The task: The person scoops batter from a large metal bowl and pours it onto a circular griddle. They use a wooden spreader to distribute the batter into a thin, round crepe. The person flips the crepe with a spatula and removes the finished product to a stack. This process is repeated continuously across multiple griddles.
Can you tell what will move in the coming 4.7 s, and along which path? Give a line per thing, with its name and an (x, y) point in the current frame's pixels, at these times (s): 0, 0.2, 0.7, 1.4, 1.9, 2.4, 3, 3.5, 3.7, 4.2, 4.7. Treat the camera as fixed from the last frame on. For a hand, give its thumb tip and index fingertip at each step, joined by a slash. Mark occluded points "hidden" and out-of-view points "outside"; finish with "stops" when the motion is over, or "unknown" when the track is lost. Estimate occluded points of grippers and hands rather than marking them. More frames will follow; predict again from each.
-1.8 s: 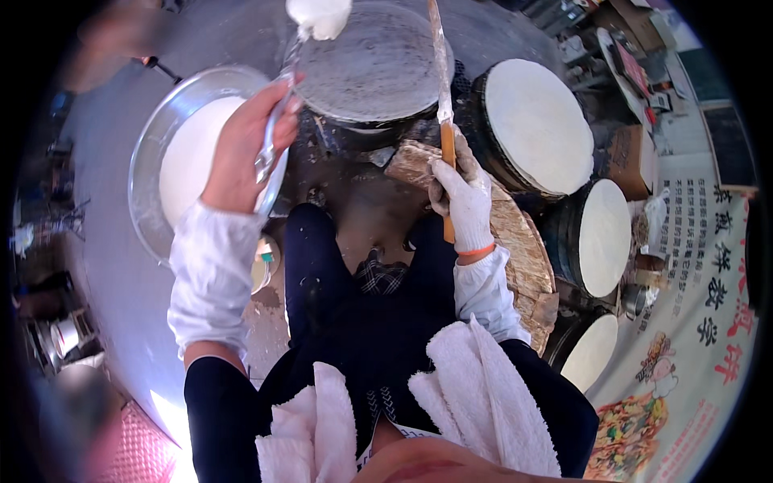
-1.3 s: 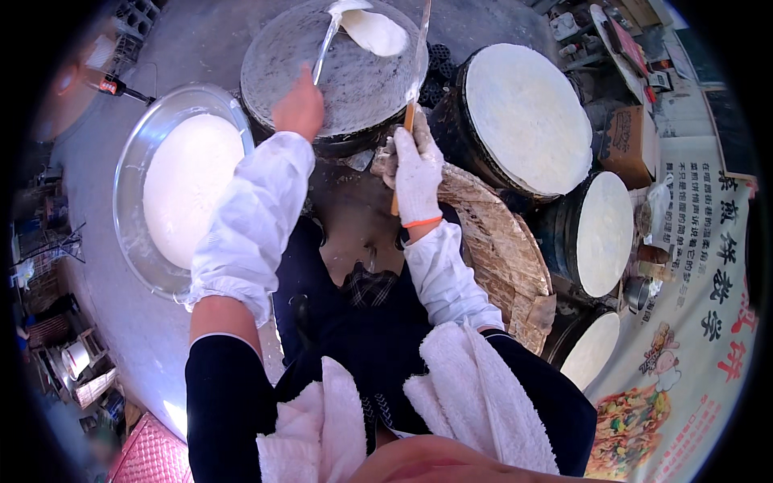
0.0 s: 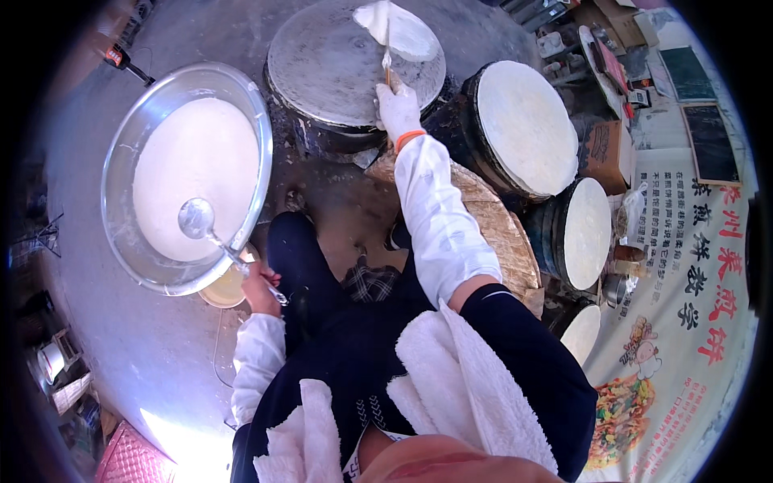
metal ladle: (225, 248) (224, 240) (221, 235) (223, 232) (218, 237) (220, 231) (222, 226) (214, 234) (217, 232) (206, 247) (135, 288)
long wooden spreader: (388, 60) (424, 70) (374, 49) (402, 40) (363, 67) (342, 92) (360, 108) (301, 122) (279, 105) (302, 131) (387, 123)
left hand: (254, 262)/(260, 273) (265, 257)/(274, 259) (266, 256)/(273, 248) (268, 257)/(273, 249) (264, 261)/(268, 253) (267, 257)/(270, 251) (268, 252)/(271, 245) (260, 257)/(265, 250) (259, 257)/(265, 249) (220, 260)/(230, 266) (140, 311)/(147, 292)
right hand: (390, 91)/(397, 78) (415, 97)/(423, 86) (381, 75)/(386, 66) (401, 57)/(403, 46) (393, 89)/(387, 70) (389, 119)/(380, 99) (370, 139)/(365, 127) (297, 151)/(297, 142) (277, 126)/(274, 125) (311, 154)/(310, 151) (382, 155)/(375, 162)

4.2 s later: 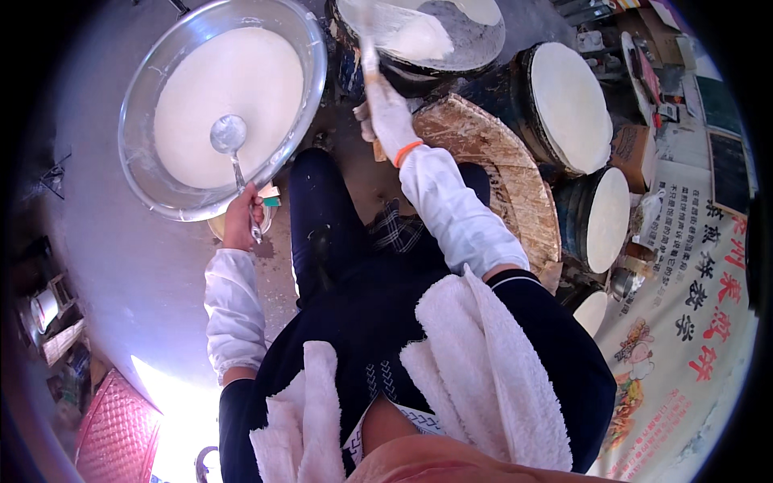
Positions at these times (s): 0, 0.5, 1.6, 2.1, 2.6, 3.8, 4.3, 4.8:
metal ladle: (237, 169) (153, 198) (505, 22) (459, 19) (413, 46) (414, 33) (400, 31) (495, 143)
long wooden spreader: (370, 60) (454, 71) (478, 96) (484, 65) (450, 27) (447, 61) (401, 51) (547, 172)
left hand: (249, 184)/(259, 192) (155, 224)/(166, 205) (510, 17)/(510, 30) (469, 18)/(471, 26) (402, 57)/(409, 61) (413, 49)/(413, 59) (393, 36)/(409, 40) (484, 157)/(491, 160)
right hand: (377, 83)/(372, 82) (446, 99)/(435, 105) (492, 126)/(483, 112) (480, 90)/(490, 76) (453, 51)/(451, 50) (445, 86)/(443, 74) (420, 83)/(425, 65) (526, 212)/(528, 196)

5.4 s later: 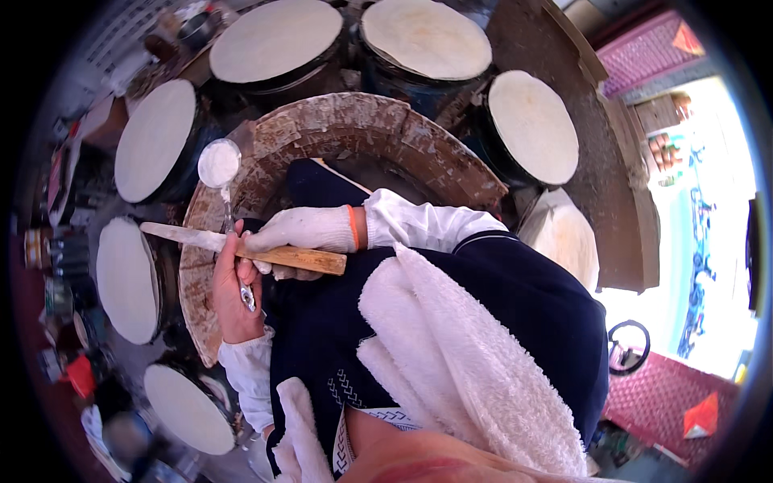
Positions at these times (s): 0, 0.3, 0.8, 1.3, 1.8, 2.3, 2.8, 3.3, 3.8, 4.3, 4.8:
metal ladle: (228, 211) (256, 147) (291, 88) (336, 105) (357, 106) (353, 109) (210, 295) (334, 448) (344, 430) (347, 424) (326, 458)
long wooden spreader: (242, 248) (260, 182) (290, 125) (330, 143) (339, 148) (348, 150) (227, 309) (261, 403) (292, 430) (295, 443) (324, 467)
thin round crepe: (425, 39) (425, 39) (435, 23) (610, 199) (565, 256) (591, 219) stops
left hand: (228, 239)/(240, 223) (250, 170)/(263, 160) (278, 110)/(293, 105) (321, 118)/(334, 115) (335, 121)/(347, 117) (334, 125)/(348, 122) (238, 296)/(236, 283) (343, 440)/(337, 433) (359, 432)/(361, 425) (354, 426)/(354, 421) (325, 443)/(320, 439)
right hand: (248, 240)/(268, 268) (354, 115)/(352, 127) (436, 40)/(440, 42) (637, 251)/(635, 254) (559, 303)/(553, 305) (549, 233)/(562, 233) (286, 272)/(240, 261) (277, 379)/(278, 381) (286, 423)/(286, 422) (296, 445)/(296, 435) (332, 464)/(331, 462)

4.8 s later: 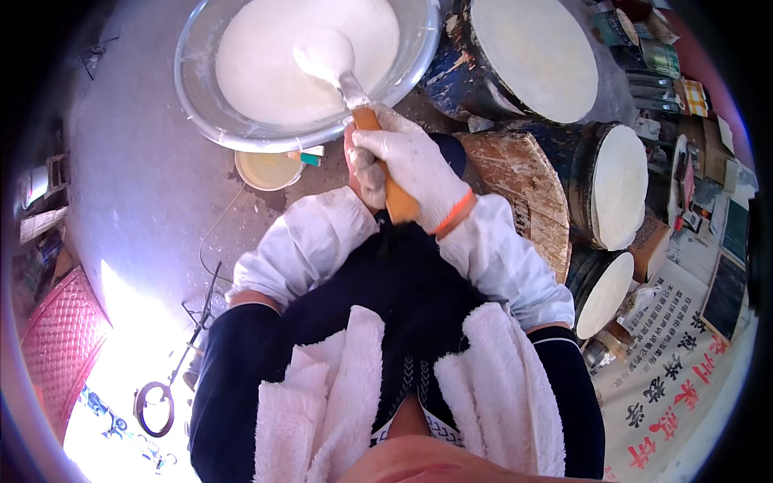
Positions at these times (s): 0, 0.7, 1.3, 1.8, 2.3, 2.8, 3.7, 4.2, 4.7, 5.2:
metal ladle: (338, 82) (290, 98) (608, 335) (519, 463) (467, 449) (504, 455) (464, 443) (493, 444) (494, 433) (496, 428)
long wooden spreader: (362, 111) (408, 110) (545, 384) (437, 465) (429, 457) (431, 447) (434, 449) (434, 449) (434, 454) (443, 450)
left hand: (358, 116)/(368, 116) (272, 114)/(298, 112) (603, 333)/(594, 326) (520, 461)/(511, 458) (466, 434)/(471, 440) (499, 454)/(503, 452) (465, 438)/(467, 432) (491, 443)/(489, 436) (493, 431)/(487, 428) (496, 425)/(491, 422)
right hand: (359, 139)/(351, 124) (432, 168)/(428, 131) (524, 389)/(533, 378) (429, 463)/(427, 460) (431, 453)/(427, 454) (435, 441)/(432, 442) (432, 438)/(427, 440) (431, 443)/(426, 443) (434, 449)/(431, 450) (437, 448)/(435, 448)

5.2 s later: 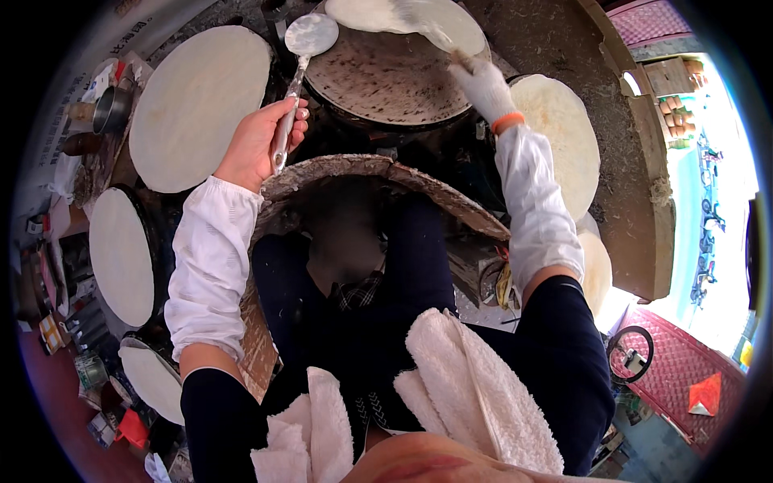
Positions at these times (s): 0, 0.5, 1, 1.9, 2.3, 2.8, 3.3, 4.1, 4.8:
metal ladle: (297, 82) (326, 135) (333, 95) (195, 245) (173, 268) (172, 283) (205, 284) (287, 250) (312, 227)
long wooden spreader: (444, 43) (406, 70) (385, 58) (325, 104) (295, 78) (386, 126) (436, 134) (452, 143) (489, 71)
left hand: (292, 98)/(304, 104) (313, 172)/(331, 182) (303, 147)/(325, 168) (192, 296)/(212, 293) (177, 311)/(195, 306) (176, 319)/(193, 314) (205, 316)/(223, 313) (272, 287)/(295, 288) (288, 274)/(316, 272)
right hand: (453, 66)/(455, 54) (442, 106)/(437, 83) (410, 81)/(406, 63) (322, 133)/(327, 115) (292, 103)/(295, 91) (377, 138)/(369, 157) (443, 166)/(437, 151) (465, 179)/(466, 156) (481, 80)/(484, 76)

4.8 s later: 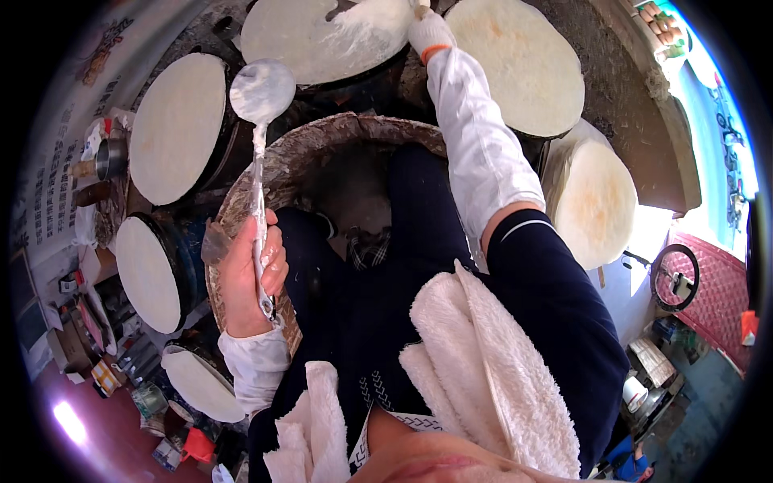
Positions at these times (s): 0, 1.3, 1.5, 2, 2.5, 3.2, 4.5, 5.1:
metal ladle: (258, 175) (260, 149) (258, 101) (293, 64) (245, 91) (282, 63) (258, 113) (354, 147)
long wooden spreader: (420, 7) (392, 42) (408, 28) (343, 58) (345, 57) (387, 84) (465, 42) (611, 274)
thin round crepe: (519, 66) (519, 66) (519, 66) (519, 66) (519, 66) (519, 66) (521, 65) (607, 197)
left hand: (247, 220)/(273, 214) (255, 176)/(276, 161) (256, 118)/(273, 110) (301, 65)/(309, 74) (239, 93)/(263, 84) (290, 65)/(301, 68) (244, 130)/(269, 118) (340, 151)/(371, 142)
right hand: (415, 18)/(420, 14) (388, 56)/(394, 40) (402, 38)/(405, 23) (351, 83)/(354, 70) (354, 80)/(358, 62) (415, 135)/(421, 109) (475, 66)/(491, 72) (604, 252)/(600, 253)

